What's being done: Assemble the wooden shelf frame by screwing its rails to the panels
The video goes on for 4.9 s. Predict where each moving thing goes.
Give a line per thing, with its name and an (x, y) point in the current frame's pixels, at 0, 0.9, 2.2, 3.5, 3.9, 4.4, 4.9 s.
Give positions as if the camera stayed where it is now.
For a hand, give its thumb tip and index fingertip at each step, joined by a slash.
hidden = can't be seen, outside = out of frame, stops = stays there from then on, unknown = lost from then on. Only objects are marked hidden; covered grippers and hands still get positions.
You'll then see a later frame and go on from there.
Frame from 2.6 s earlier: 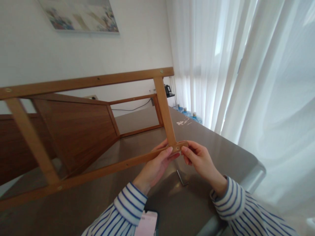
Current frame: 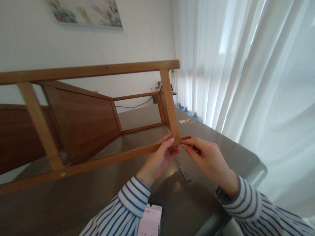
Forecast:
wooden shelf frame: (90, 123) (84, 125) (78, 125) stops
metal hex key: (185, 175) (185, 175) (191, 168) (188, 147) (184, 149) (183, 149) (181, 149)
right hand: (186, 148)/(181, 145) (184, 147)/(181, 144) (196, 171)/(197, 179) (197, 155)/(194, 153) (194, 161)/(190, 158) (195, 164)/(189, 157) (196, 167)/(187, 158)

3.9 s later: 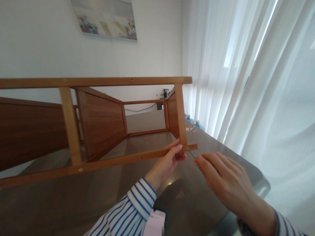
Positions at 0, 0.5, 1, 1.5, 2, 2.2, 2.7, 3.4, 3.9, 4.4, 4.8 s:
wooden shelf frame: (100, 126) (99, 126) (98, 126) (97, 127) (96, 127) stops
metal hex key: (193, 155) (193, 155) (192, 155) (192, 154) (191, 153) (192, 155) (191, 153) (191, 153) (189, 152) (187, 154) (191, 154)
right hand: (201, 168)/(197, 165) (203, 171)/(196, 164) (204, 173)/(194, 164) (202, 169)/(194, 163) (202, 169)/(193, 161) (200, 165)/(194, 160) (205, 167)/(193, 159) (202, 168)/(194, 162) (196, 162)/(189, 160) (197, 166)/(186, 157) (198, 162)/(191, 161)

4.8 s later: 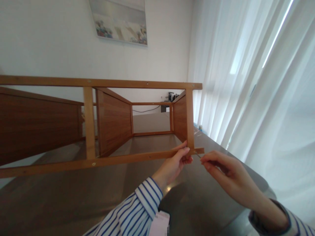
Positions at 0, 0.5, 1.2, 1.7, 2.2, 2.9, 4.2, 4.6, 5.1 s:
right hand: (206, 165)/(199, 163) (204, 166)/(197, 161) (202, 165)/(197, 161) (201, 162)/(200, 166) (208, 164)/(201, 159) (209, 169)/(200, 163) (204, 160)/(199, 157) (207, 166)/(201, 159) (210, 171)/(201, 161)

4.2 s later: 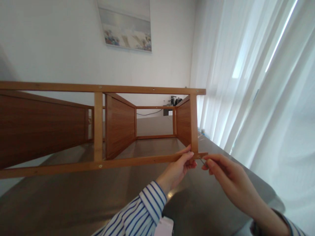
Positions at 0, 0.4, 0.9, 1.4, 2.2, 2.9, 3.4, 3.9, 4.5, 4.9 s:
right hand: (209, 165)/(203, 161) (212, 171)/(206, 164) (215, 176)/(206, 165) (207, 174)/(206, 170) (209, 171)/(203, 167) (212, 175)/(204, 170) (208, 175)/(201, 162) (209, 173)/(204, 169) (211, 167)/(206, 162) (215, 174)/(204, 166)

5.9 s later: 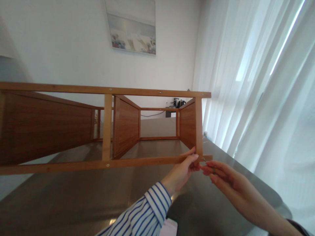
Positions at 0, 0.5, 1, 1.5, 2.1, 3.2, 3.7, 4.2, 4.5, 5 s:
right hand: (212, 178)/(205, 165) (217, 181)/(207, 172) (215, 172)/(210, 165) (217, 176)/(209, 168) (217, 176)/(209, 170) (214, 179)/(206, 168) (214, 168)/(209, 167) (219, 175)/(211, 168) (226, 179)/(211, 170) (217, 176)/(211, 171)

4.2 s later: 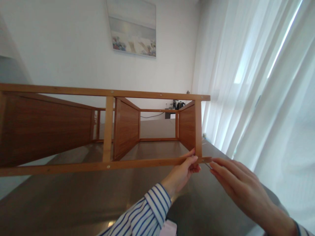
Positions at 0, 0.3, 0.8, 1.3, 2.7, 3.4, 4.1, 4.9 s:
right hand: (218, 177)/(210, 169) (225, 180)/(210, 172) (216, 178)/(210, 173) (214, 173)/(207, 168) (214, 179)/(202, 167) (214, 181)/(207, 173) (212, 178)/(210, 174) unknown

